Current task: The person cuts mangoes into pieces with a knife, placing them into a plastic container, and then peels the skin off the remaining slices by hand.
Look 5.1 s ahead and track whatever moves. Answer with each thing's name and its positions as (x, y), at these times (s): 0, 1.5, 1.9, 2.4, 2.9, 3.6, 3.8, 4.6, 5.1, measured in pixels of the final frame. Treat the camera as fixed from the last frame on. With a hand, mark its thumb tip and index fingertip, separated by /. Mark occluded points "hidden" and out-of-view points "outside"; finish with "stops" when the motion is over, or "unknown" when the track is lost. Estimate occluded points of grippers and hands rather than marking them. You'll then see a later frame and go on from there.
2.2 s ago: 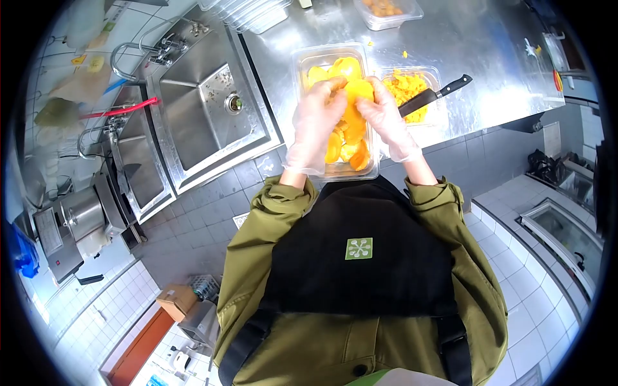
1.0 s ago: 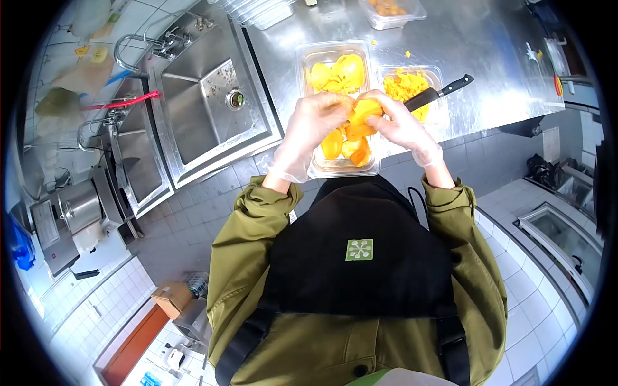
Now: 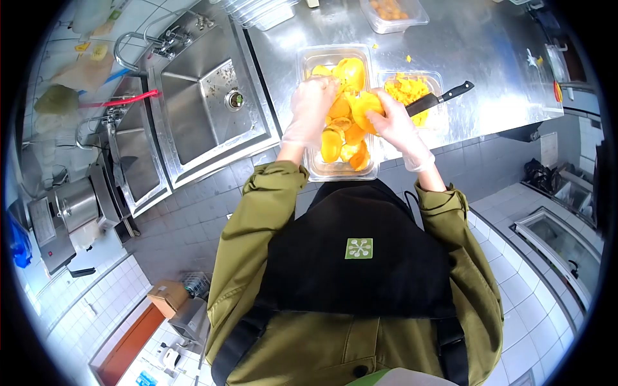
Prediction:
mango slice: (367, 111) (375, 92) (411, 81) (359, 137) hidden hidden hidden hidden hidden
mango slice: hidden hidden hidden hidden (345, 141) (352, 110) (354, 111) (361, 114) (359, 129)
left hand: (336, 84)/(334, 82) (338, 91)/(341, 85) (309, 77)/(313, 69) (334, 132)/(337, 125) (330, 145)/(328, 141) (341, 133)/(339, 124) (340, 132)/(339, 124) (339, 118)/(340, 103) (345, 134)/(341, 128)
right hand: (371, 112)/(369, 94) (383, 91)/(381, 77) (419, 82)/(413, 71) (360, 136)/(363, 115) (352, 142)/(356, 125) (356, 114)/(349, 102) (360, 116)/(353, 101) (366, 121)/(365, 100) (367, 136)/(363, 121)

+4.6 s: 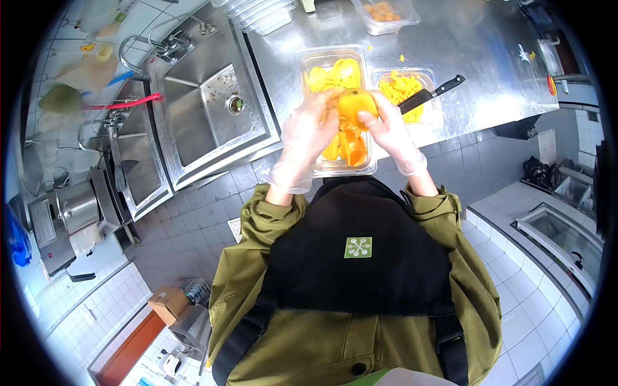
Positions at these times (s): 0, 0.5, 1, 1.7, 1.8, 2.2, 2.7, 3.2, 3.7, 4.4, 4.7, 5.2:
mango slice: (356, 106) (355, 121) (353, 123) (346, 101) (348, 102) (352, 117) (364, 135) (360, 116) (356, 110) (352, 121) (353, 115) (353, 113)
left hand: (335, 110)/(335, 96) (341, 126)/(337, 121) (343, 129)/(340, 123) (334, 115)/(325, 116) (335, 118)/(327, 121) (327, 134)/(331, 141) (311, 84)/(314, 94) (350, 114)/(348, 108) (347, 107)/(346, 93) (344, 124)/(344, 119) (343, 115)/(345, 112) (332, 96)/(337, 88)
right hand: (361, 113)/(359, 93) (363, 128)/(359, 114) (363, 129)/(355, 116) (364, 100)/(351, 89) (350, 106)/(341, 93) (359, 115)/(346, 107) (370, 143)/(357, 123) (356, 125)/(353, 112) (357, 115)/(359, 102) (357, 130)/(356, 118) (358, 122)/(357, 109) (358, 111)/(350, 97)

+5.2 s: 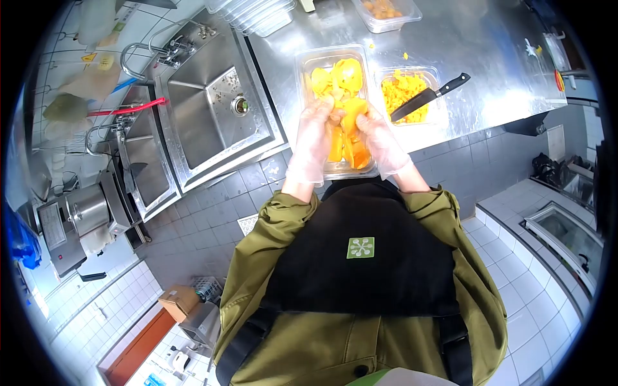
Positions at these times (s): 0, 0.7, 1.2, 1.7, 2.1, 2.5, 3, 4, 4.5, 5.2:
mango slice: (353, 116) (357, 109) (357, 123) (358, 120) (365, 118) (348, 138) hidden hidden hidden hidden
mango slice: hidden hidden hidden hidden hidden hidden (353, 137) (351, 138) (346, 117) (368, 117)
left hand: (331, 100)/(336, 91) (346, 112)/(338, 103) (344, 104)/(348, 103) (355, 118)/(347, 112) (346, 106)/(352, 106) (330, 121)/(330, 121) (338, 135)/(334, 135) (333, 140)/(336, 126) (330, 127)/(328, 123) (323, 104)/(320, 89)
right hand: (358, 114)/(350, 99) (358, 111)/(357, 101) (359, 96)/(352, 100) (358, 90)/(358, 95) (365, 90)/(357, 93) (346, 122)/(352, 121) (357, 126)/(359, 119) (350, 149)/(344, 135) (357, 120)/(345, 114) (372, 103)/(363, 101)

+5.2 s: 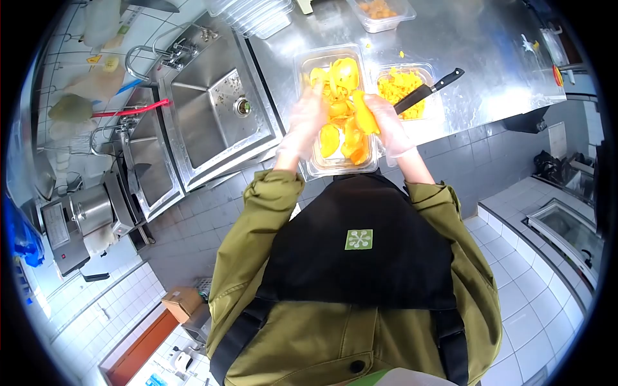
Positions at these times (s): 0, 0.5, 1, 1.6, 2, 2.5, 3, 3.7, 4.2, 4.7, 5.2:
mango slice: (364, 113) (354, 107) (349, 110) (352, 107) (349, 110) (357, 117) (352, 117) (357, 112) (345, 117) (356, 121) (359, 117)
left hand: (321, 102)/(318, 87) (348, 124)/(343, 117) (346, 126)/(339, 123) (341, 117)/(340, 114) (342, 121)/(346, 122) (344, 120)/(349, 124) (343, 117)/(346, 116) (328, 98)/(340, 97) (315, 106)/(324, 109) (336, 99)/(344, 104) (350, 126)/(340, 120)
right hand: (367, 99)/(359, 98) (363, 90)/(359, 93) (352, 94)/(351, 90) (347, 90)/(345, 89) (342, 97)/(344, 90) (349, 96)/(342, 97) (343, 103)/(345, 96) (358, 102)/(349, 97) (357, 107)/(349, 100) (361, 110)/(350, 99) (356, 118)/(352, 98)

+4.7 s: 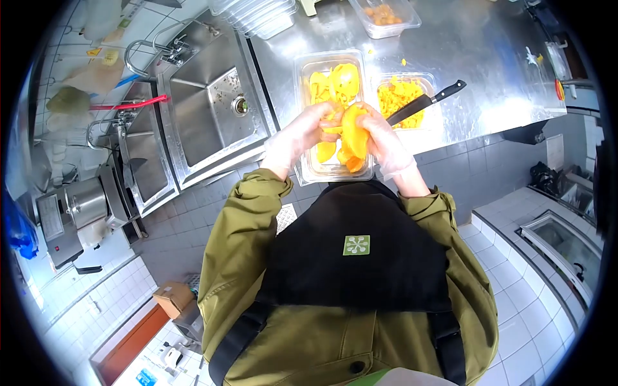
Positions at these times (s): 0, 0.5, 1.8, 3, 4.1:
mango slice: (354, 130) (357, 126) (366, 132) (362, 126) (330, 135)
left hand: (336, 108)/(343, 112) (347, 134)/(338, 128) (336, 97)/(326, 84) (342, 114)/(346, 112) (322, 134)/(333, 128)
right hand: (359, 119)/(349, 108) (354, 127)/(351, 106) (367, 128)/(354, 121) (355, 130)/(352, 114) (340, 135)/(328, 125)

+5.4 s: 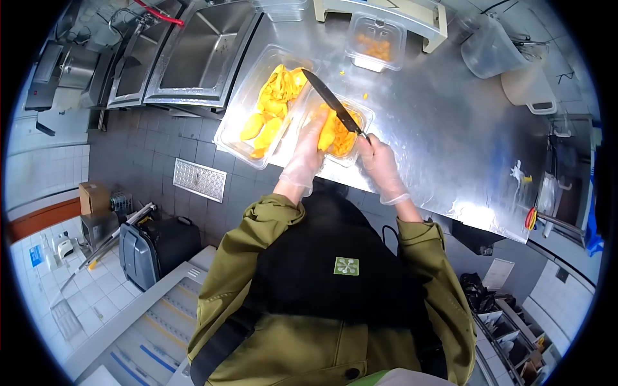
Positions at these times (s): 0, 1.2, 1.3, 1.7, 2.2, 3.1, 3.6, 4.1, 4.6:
black-handled kitchen knife: (340, 110) (334, 108) (335, 112) (337, 116) (341, 119) (352, 108) (355, 120) (344, 133) (343, 131)
left hand: (322, 111)/(328, 110) (315, 106)/(325, 106) (314, 106)/(325, 107) (318, 109)/(330, 110) (319, 108)/(330, 112) (325, 117)/(324, 110) (328, 121)/(332, 115) (329, 127)/(336, 123) (325, 128)/(331, 128)
right hand: (363, 142)/(367, 145) (354, 140)/(356, 143) (359, 137)/(363, 143) (357, 146)/(363, 151) (358, 147)/(366, 149) (367, 143)/(374, 148) (368, 153)/(374, 152) (355, 153)/(364, 151) (361, 160)/(368, 161)

